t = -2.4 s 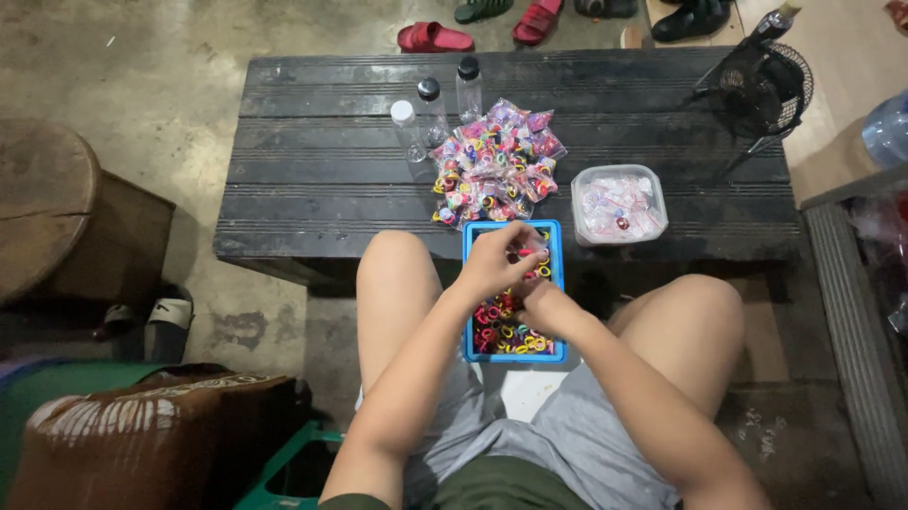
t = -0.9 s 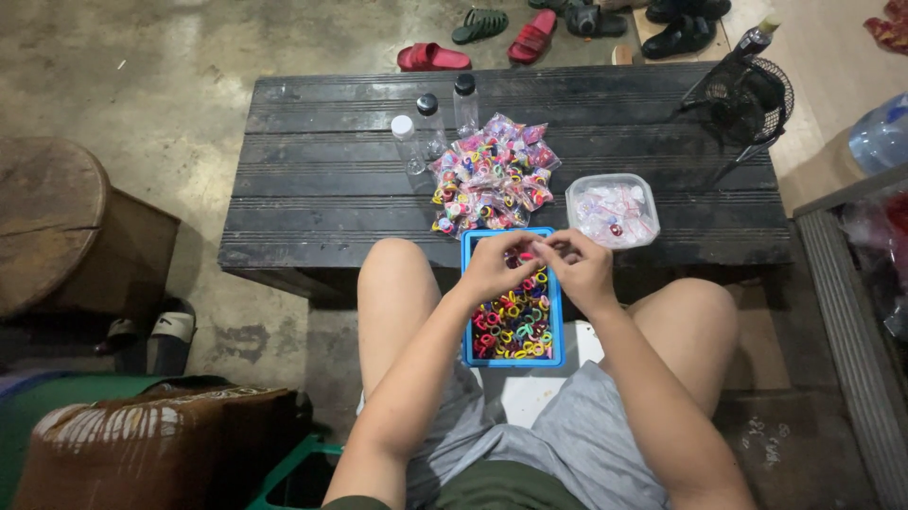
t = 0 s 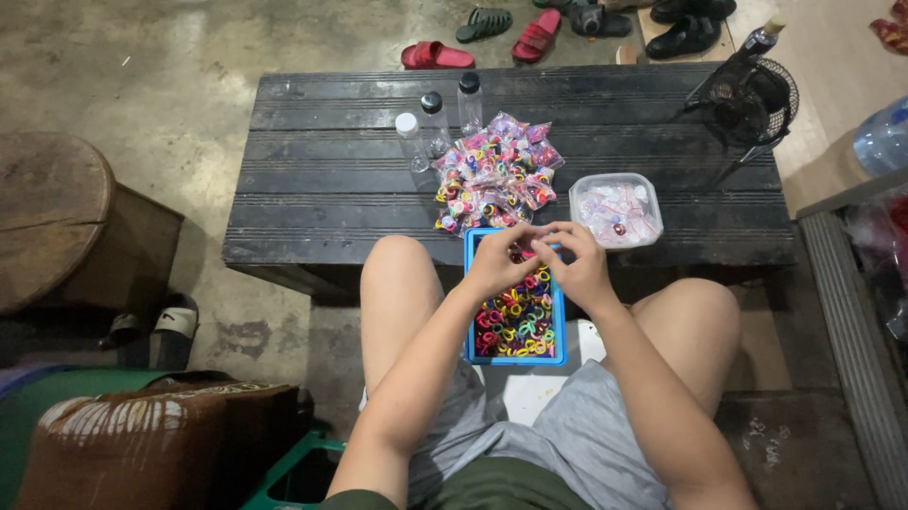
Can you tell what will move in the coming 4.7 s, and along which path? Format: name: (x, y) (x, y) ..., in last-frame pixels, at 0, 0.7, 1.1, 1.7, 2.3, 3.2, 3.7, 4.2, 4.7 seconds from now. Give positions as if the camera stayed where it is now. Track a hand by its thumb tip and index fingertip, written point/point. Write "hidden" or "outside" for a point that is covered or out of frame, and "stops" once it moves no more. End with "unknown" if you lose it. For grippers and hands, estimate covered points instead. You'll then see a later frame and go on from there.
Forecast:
left hand: (547, 255)/(548, 236) (532, 253)/(532, 231) (529, 250)/(530, 234) (534, 239)/(533, 232) (534, 248)/(536, 233) (533, 237)/(534, 224) stops
right hand: (535, 243)/(540, 244) (534, 243)/(537, 244) (523, 252)/(527, 253) (541, 241)/(543, 245) (562, 233)/(558, 241) (543, 242)/(541, 247) (538, 250)/(543, 239) stops

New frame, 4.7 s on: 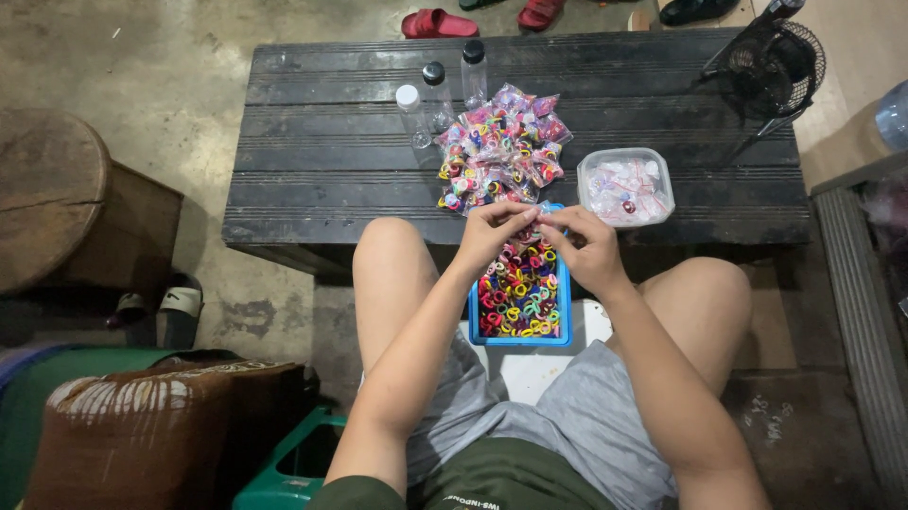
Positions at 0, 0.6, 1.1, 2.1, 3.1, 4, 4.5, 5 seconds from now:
small clear plastic bag of hair ties: (532, 227) (531, 227) (532, 227) (544, 225) (542, 224) (544, 223) (541, 229) (551, 219)
right hand: (537, 228)/(539, 218) (539, 234)/(539, 219) (538, 230)/(537, 223) (547, 223)/(544, 225) (548, 224)/(546, 220) (555, 218)/(559, 216) (553, 220)/(559, 207) (570, 205)/(569, 203)

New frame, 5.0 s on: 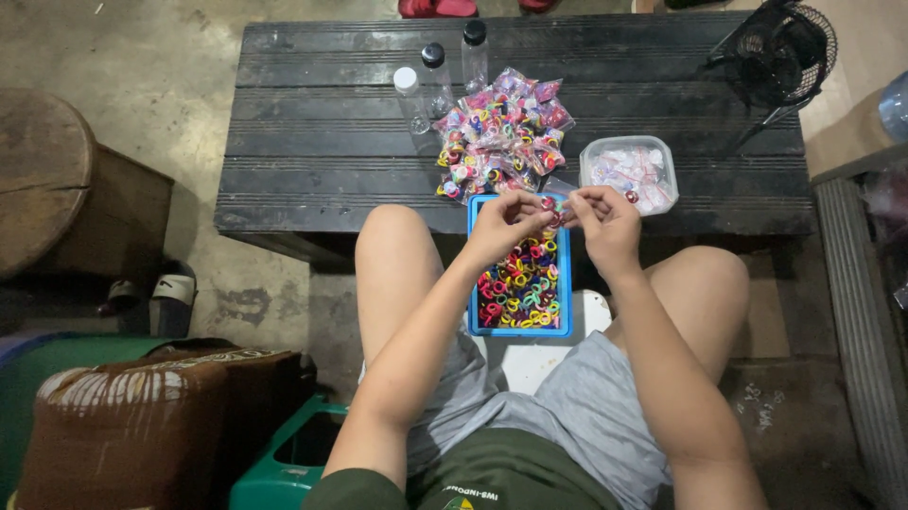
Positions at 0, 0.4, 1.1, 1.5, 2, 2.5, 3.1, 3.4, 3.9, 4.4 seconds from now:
small clear plastic bag of hair ties: (555, 210) (555, 206) (549, 212) (550, 209) (545, 208) (541, 218) (526, 201) stops
left hand: (551, 217)/(546, 204) (552, 225)/(545, 199) (546, 208)/(541, 204) (563, 228)/(559, 182) (555, 224)/(555, 188) (557, 231)/(558, 199) (553, 209)/(536, 182) (544, 205)/(528, 178) (539, 202)/(524, 180) (546, 207)/(529, 185)
right hand: (575, 195)/(573, 193) (574, 196)/(574, 195) (563, 202)/(565, 198) (561, 202)/(564, 201) (552, 206)/(556, 204) (554, 214)/(549, 215) (529, 264)/(536, 257) (519, 273)/(523, 264) (529, 253)/(533, 243) (539, 232)/(536, 223)

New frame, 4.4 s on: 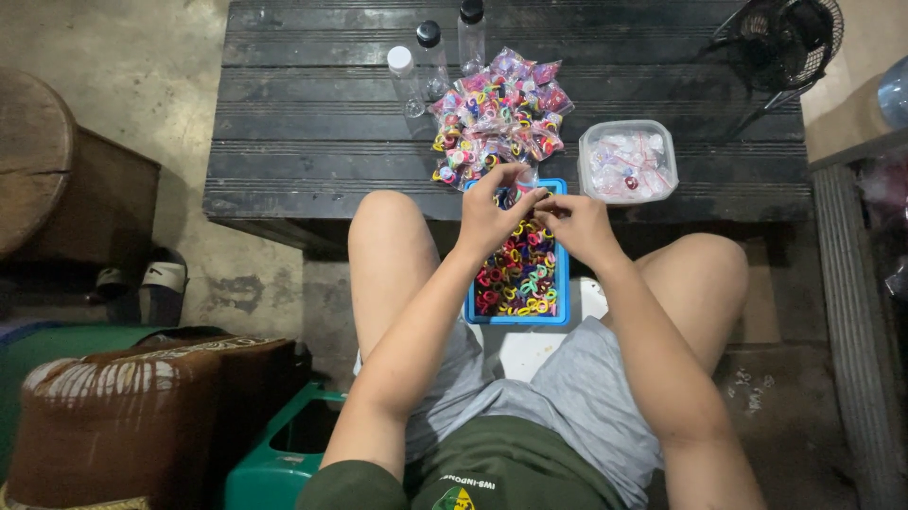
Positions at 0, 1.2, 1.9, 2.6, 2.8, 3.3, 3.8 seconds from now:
small clear plastic bag of hair ties: (521, 184) (538, 202) (537, 201) (527, 192) (527, 191) (525, 188) (533, 198)
left hand: (545, 192)/(528, 169) (551, 218)/(551, 188) (553, 214)/(548, 187) (551, 198)/(535, 172) (552, 197)/(536, 172) (547, 197)/(529, 171) (553, 206)/(543, 182)
right hand: (537, 218)/(534, 209) (549, 193)/(552, 199) (553, 193)/(549, 199) (526, 251)/(535, 252) (508, 267)/(514, 250) (544, 215)/(534, 198) (551, 192)/(557, 187)

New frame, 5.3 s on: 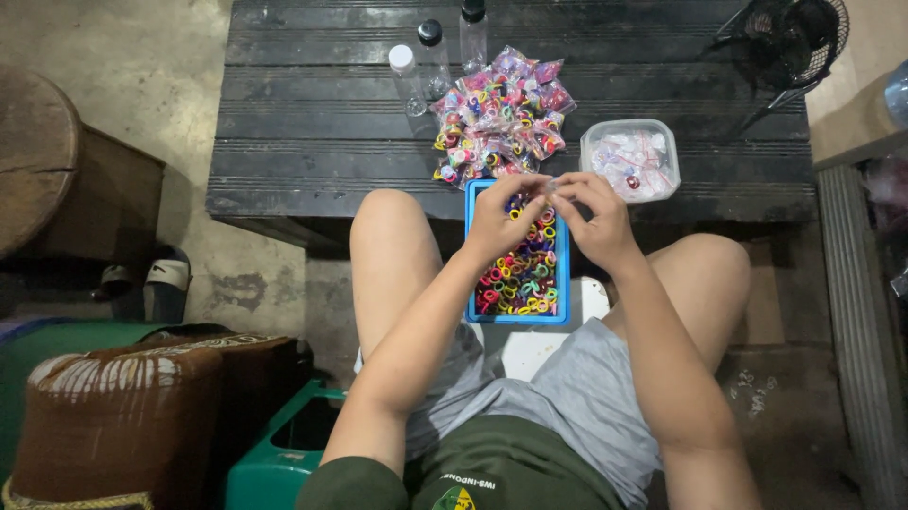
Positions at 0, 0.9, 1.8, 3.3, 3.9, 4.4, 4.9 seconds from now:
small clear plastic bag of hair ties: (539, 198) (545, 194) (550, 122) (552, 113) (559, 132) stops
small clear plastic bag with white label: hidden hidden hidden hidden hidden (661, 158) (647, 132)
left hand: (547, 197)/(550, 182) (553, 195)/(543, 176) (465, 69)/(474, 68) (529, 84)/(517, 100) (612, 145)/(616, 139) (645, 152)/(642, 149) (640, 110)/(637, 117)
right hand: (553, 197)/(553, 198) (556, 192)/(562, 184) (560, 91)/(558, 86) (573, 95)/(568, 80) (690, 153)/(687, 140) (682, 168)/(678, 156) (684, 128)/(680, 116)

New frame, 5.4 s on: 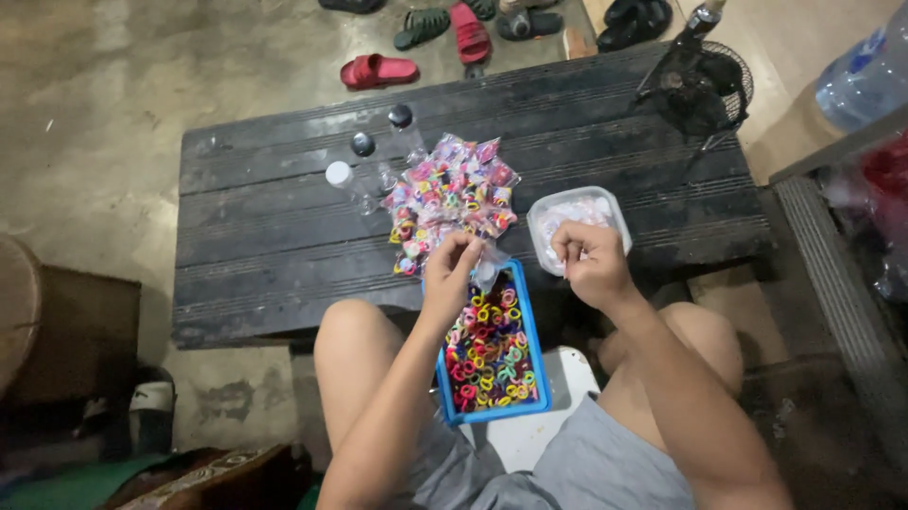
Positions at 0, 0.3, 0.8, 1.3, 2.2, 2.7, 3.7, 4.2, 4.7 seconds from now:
small clear plastic bag with white label: (485, 265) (469, 268) (475, 278) (483, 290) (534, 266) (527, 345) (492, 285) (497, 295) (508, 304)
left hand: (478, 242)/(482, 245) (463, 244)/(467, 245) (468, 256)/(474, 259) (462, 267)/(465, 299) (570, 374)/(569, 347) (442, 282)/(464, 295) (488, 283)/(486, 276) (493, 291)/(487, 293) (507, 313)/(497, 313)
right hand: (569, 260)/(562, 263) (503, 269)/(477, 274) (484, 285)/(497, 252) (495, 287)/(494, 262) (535, 256)/(535, 248) (527, 332)/(522, 332) (501, 288)/(513, 279) (509, 291)/(509, 272) (513, 317)/(504, 296)

